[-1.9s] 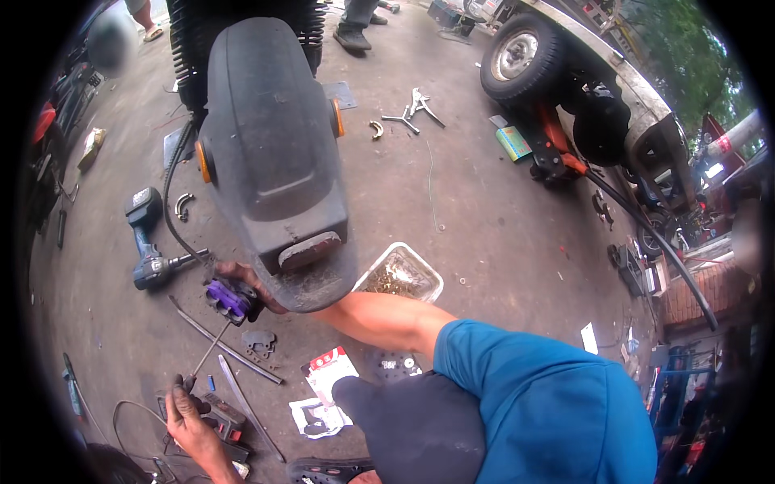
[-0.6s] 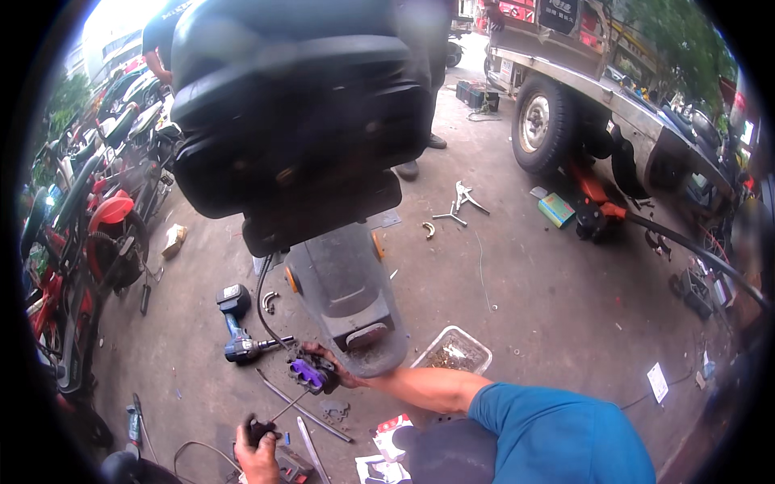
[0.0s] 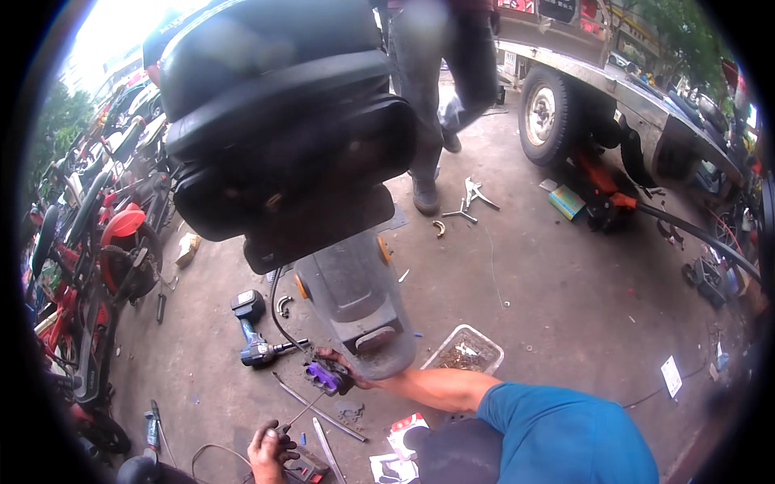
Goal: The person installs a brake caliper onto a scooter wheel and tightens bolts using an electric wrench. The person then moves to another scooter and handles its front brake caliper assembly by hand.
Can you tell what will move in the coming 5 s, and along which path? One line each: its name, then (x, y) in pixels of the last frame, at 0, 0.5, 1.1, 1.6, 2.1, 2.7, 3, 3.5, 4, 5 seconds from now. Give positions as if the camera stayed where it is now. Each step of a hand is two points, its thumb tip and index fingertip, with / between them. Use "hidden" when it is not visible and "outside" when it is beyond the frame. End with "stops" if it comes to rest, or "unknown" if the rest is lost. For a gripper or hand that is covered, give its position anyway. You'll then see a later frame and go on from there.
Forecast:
black and purple brake caliper: (326, 376) (326, 378) (332, 375) (338, 373) (338, 363) (330, 374) (331, 373) (345, 365) (348, 357) (349, 348)
T-handle wrench: (286, 430) (288, 427) (308, 423) (338, 424) (288, 402) (324, 427) (337, 435) stops
left hand: (278, 433)/(273, 419) (282, 436)/(275, 418) (298, 416)/(297, 413) (334, 433)/(335, 426) (291, 421)/(294, 410) (316, 392)/(307, 383) (316, 376)/(315, 368) (335, 368)/(331, 367) (336, 359)/(329, 359) (358, 366)/(346, 341)

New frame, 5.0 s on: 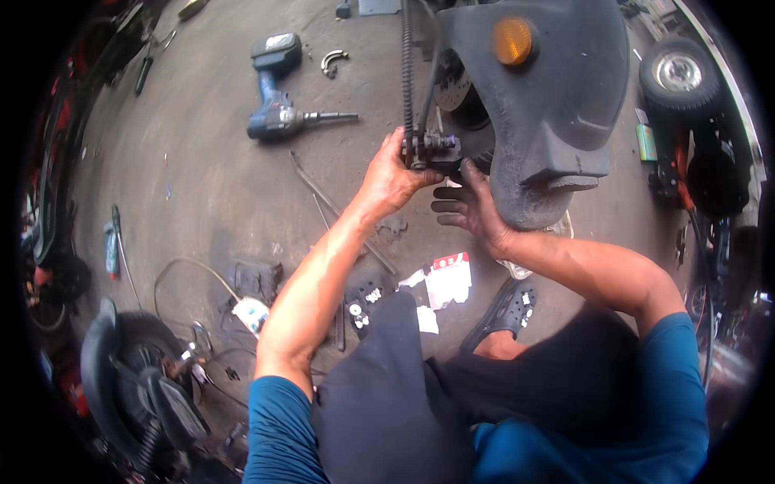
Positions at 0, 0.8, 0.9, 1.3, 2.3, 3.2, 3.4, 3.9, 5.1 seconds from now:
black and purple brake caliper: (436, 151) (421, 131) (420, 129) (423, 131) (438, 114) (457, 115) (460, 111) (464, 120) (460, 111)
left hand: (439, 180)/(431, 140) (435, 153)/(428, 124) (432, 150)/(426, 123) (432, 147)/(424, 120) (443, 140)/(419, 101) (458, 132)/(440, 91) (454, 132)/(437, 97) (459, 142)/(445, 99) (456, 133)/(443, 90)
right hand: (468, 164)/(444, 178) (448, 161)/(431, 155) (447, 156)/(428, 149) (454, 151)/(431, 143) (463, 124)/(437, 114) (475, 128)/(447, 107) stops

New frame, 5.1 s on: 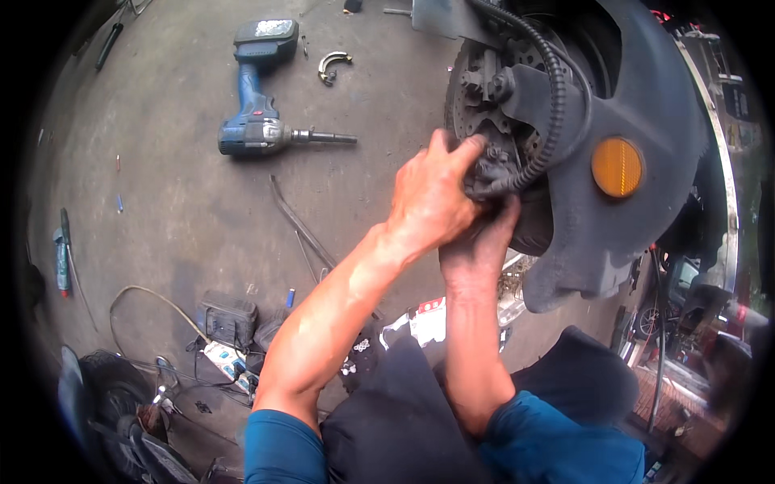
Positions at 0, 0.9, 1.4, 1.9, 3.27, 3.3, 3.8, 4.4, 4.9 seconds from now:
black and purple brake caliper: (493, 167) (487, 163) (484, 160) (491, 148) (489, 143) (489, 143) (483, 142) (465, 144) (478, 154)
T-handle wrench: (310, 266) (310, 266) (310, 266) (310, 266) (310, 266) (310, 266) (320, 282) (305, 253) (205, 262)
dark curved tire lever: (309, 237) (309, 237) (309, 237) (309, 237) (309, 237) (309, 237) (309, 237) (312, 234) (214, 250)
silver flat tire lever: hidden (316, 327) (316, 327) (316, 327) (316, 327) (316, 327) (299, 350) (290, 219) (200, 244)
black and red battery charger: (271, 333) hidden hidden hidden (235, 397) (233, 397) (232, 408) stops
dark gray battery charger: (226, 322) (226, 322) (226, 322) (226, 322) (191, 341) stops
left hand: (486, 193)/(482, 139) (301, 178)/(294, 165) (311, 200)/(303, 187) (309, 290)/(295, 267) (233, 377)/(208, 364) (232, 376)/(208, 362) (329, 280)/(311, 282) (316, 226)/(316, 236) (211, 268)/(206, 266)
right hand: (511, 187)/(480, 155) (520, 190)/(488, 154) (518, 186)/(486, 149) (517, 180)/(486, 149) (518, 178)/(485, 142) (518, 179)/(486, 143) (513, 176)/(481, 143) (500, 171)/(467, 137) (507, 185)/(478, 152)

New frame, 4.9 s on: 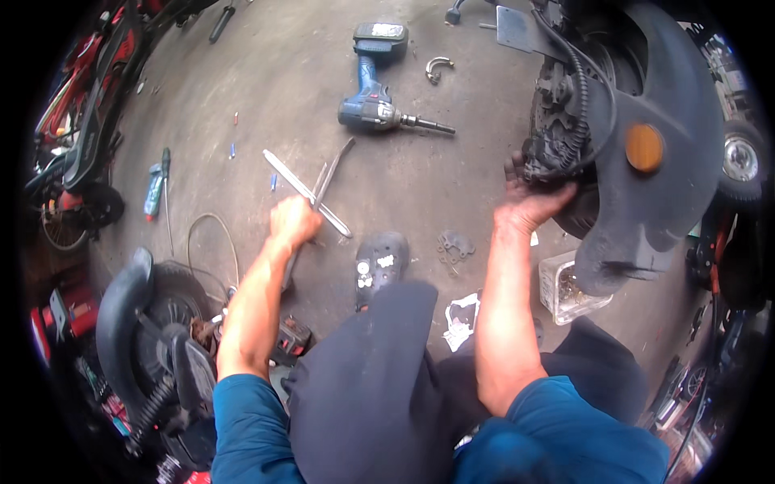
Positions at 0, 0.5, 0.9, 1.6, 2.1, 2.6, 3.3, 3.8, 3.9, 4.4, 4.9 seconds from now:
black and purple brake caliper: (553, 155) (561, 179) (560, 181) (566, 177) (569, 179) (567, 174) (578, 177) (573, 174) (570, 172) (569, 172) (556, 171)
T-handle wrench: (310, 206) (342, 181) (342, 181) (342, 181) (342, 181) (342, 181) (342, 181) (342, 181) (342, 181) (342, 181) hidden
dark curved tire lever: (315, 206) (339, 185) (362, 167) stops
silver flat tire lever: (306, 194) (311, 172) stops
small steel bolt: hidden hidden hidden (511, 128) (530, 130) (555, 128) (569, 131) (575, 136) (573, 137) hidden hidden
left hand: (311, 216)/(306, 215) (428, 97)/(444, 83) (440, 87)/(441, 85) (508, 124)/(519, 123) (524, 125)/(534, 130) (552, 130)/(556, 124) (562, 134)/(564, 125) (568, 136)/(569, 129) (566, 135)/(565, 132) (571, 129)/(562, 133) (561, 141)/(558, 139)
right hand: (575, 183)/(555, 155) (588, 195)/(558, 162) (590, 201)/(563, 166) (607, 193)/(574, 158) (606, 180)/(583, 155) (600, 170)/(581, 148) (611, 173)/(587, 151) (599, 172)/(581, 152) (595, 171)/(578, 152) (590, 173)/(574, 153) (582, 183)/(562, 154)

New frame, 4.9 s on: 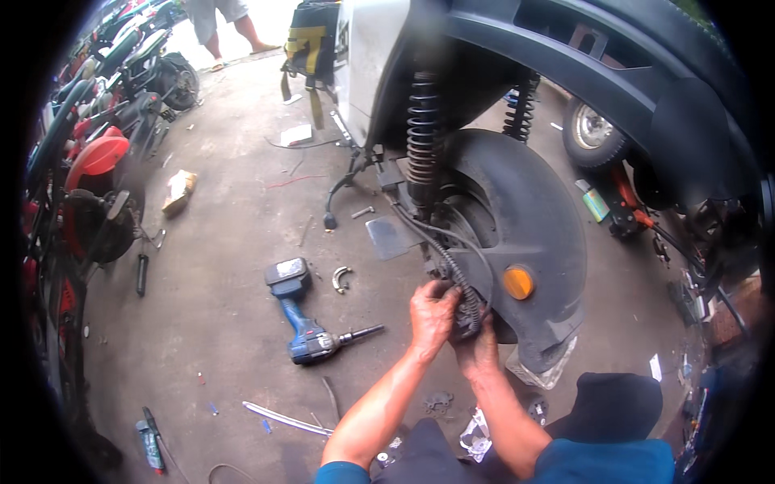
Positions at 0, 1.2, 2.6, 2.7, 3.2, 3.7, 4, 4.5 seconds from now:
black and purple brake caliper: (467, 315) (444, 312) (440, 316) (443, 316) (429, 315) (400, 309) (398, 324) (451, 311)
left hand: (458, 290)/(455, 288) (441, 287)/(441, 279) (436, 288)/(433, 281) (440, 288)/(439, 281) (422, 293)/(420, 287) (399, 280)/(403, 281) (408, 291)/(406, 283) (369, 325)/(364, 317)
right hand: (489, 313)/(464, 295) (463, 307)/(455, 297) (460, 308)/(452, 297) (461, 309)/(452, 297) (446, 309)/(434, 300) (421, 303)/(406, 294) (418, 314)/(404, 311) (475, 301)/(455, 293)

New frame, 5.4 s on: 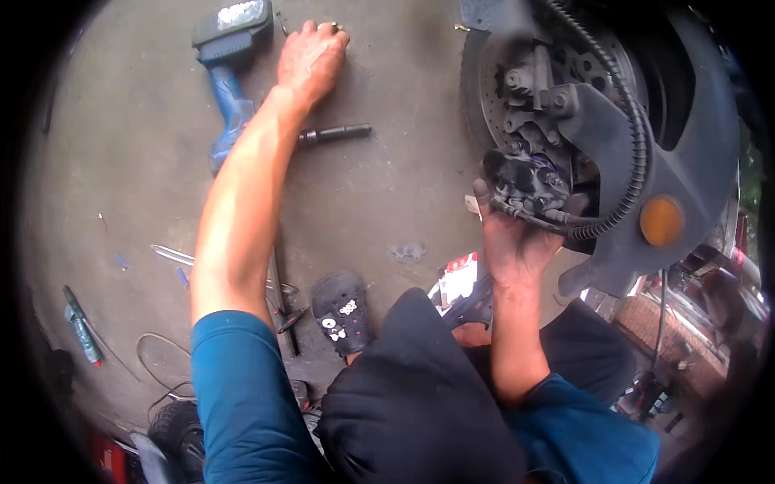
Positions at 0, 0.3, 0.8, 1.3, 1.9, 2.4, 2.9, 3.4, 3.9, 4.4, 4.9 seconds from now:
small steel bolt: hidden hidden (498, 131) (510, 125) (507, 125) (505, 127) (503, 124) (497, 119) (497, 117) (493, 116) (491, 119)
left hand: (333, 55)/(335, 50) (351, 50)/(351, 45) (491, 131)/(493, 128) (505, 127)/(506, 123) (505, 125)/(504, 120) (502, 125)/(501, 118) (504, 122)/(500, 119) (495, 125)/(493, 115) (495, 128)/(491, 108) (499, 125)/(483, 110) (501, 126)/(492, 108)
right hand: (580, 196)/(543, 154) (590, 201)/(544, 152) (596, 193)/(557, 151) (596, 194)/(552, 148) (592, 198)/(553, 152) (587, 198)/(544, 153) (581, 191)/(542, 152) (582, 194)/(544, 151) (573, 190)/(539, 152) (567, 186)/(535, 150) (571, 195)/(536, 152)

